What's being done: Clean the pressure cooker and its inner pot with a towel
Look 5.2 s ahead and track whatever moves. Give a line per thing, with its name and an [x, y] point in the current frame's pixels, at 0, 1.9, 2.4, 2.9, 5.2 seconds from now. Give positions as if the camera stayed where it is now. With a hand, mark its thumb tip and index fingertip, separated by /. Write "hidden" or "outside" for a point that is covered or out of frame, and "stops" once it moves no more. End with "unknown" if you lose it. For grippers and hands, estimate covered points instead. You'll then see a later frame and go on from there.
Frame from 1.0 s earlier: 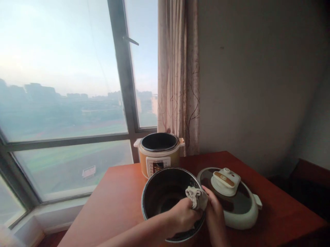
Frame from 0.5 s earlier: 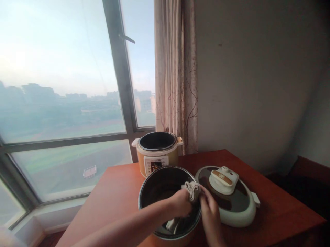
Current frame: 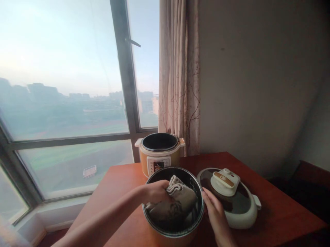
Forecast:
cream patterned towel: [175, 201] hidden [182, 220] [194, 198] [183, 226]
right hand: [204, 190]/[201, 187] [202, 192]/[199, 188] [203, 190]/[201, 187] [203, 191]/[200, 186] [202, 178]/[199, 177]

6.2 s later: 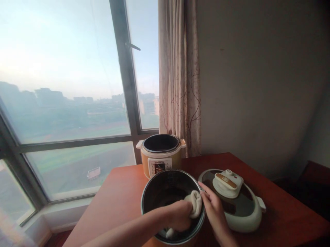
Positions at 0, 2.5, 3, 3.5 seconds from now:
cream patterned towel: [193, 204] [187, 198] [175, 224] hidden
left hand: [181, 227]/[187, 232] [191, 207]/[195, 203] [160, 226]/[162, 225] unknown
right hand: [200, 190]/[198, 182] [201, 197]/[199, 189] [202, 190]/[200, 184] [202, 191]/[200, 185]

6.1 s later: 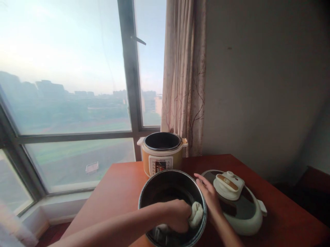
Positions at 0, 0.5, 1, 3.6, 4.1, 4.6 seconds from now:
cream patterned towel: [194, 215] [190, 219] [186, 223] [192, 204] [178, 236] [179, 199]
right hand: [197, 178]/[194, 175] [201, 192]/[198, 186] [201, 187]/[198, 182] [202, 194]/[197, 186] [198, 181]/[196, 178] [205, 195]/[201, 192]

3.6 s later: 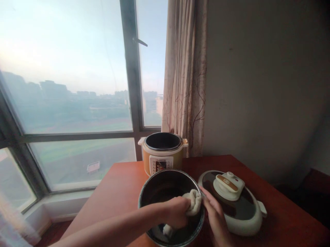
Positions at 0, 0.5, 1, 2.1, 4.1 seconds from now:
cream patterned towel: [192, 204] [177, 235] [180, 199] [180, 204] hidden
left hand: [181, 226]/[187, 224] [161, 236]/[164, 233] [176, 195]/[178, 196] [169, 215]/[170, 215] [214, 235]/[206, 224]
right hand: [202, 194]/[197, 186] [199, 181]/[196, 178] [205, 196]/[201, 192] [205, 198]/[204, 192] unknown

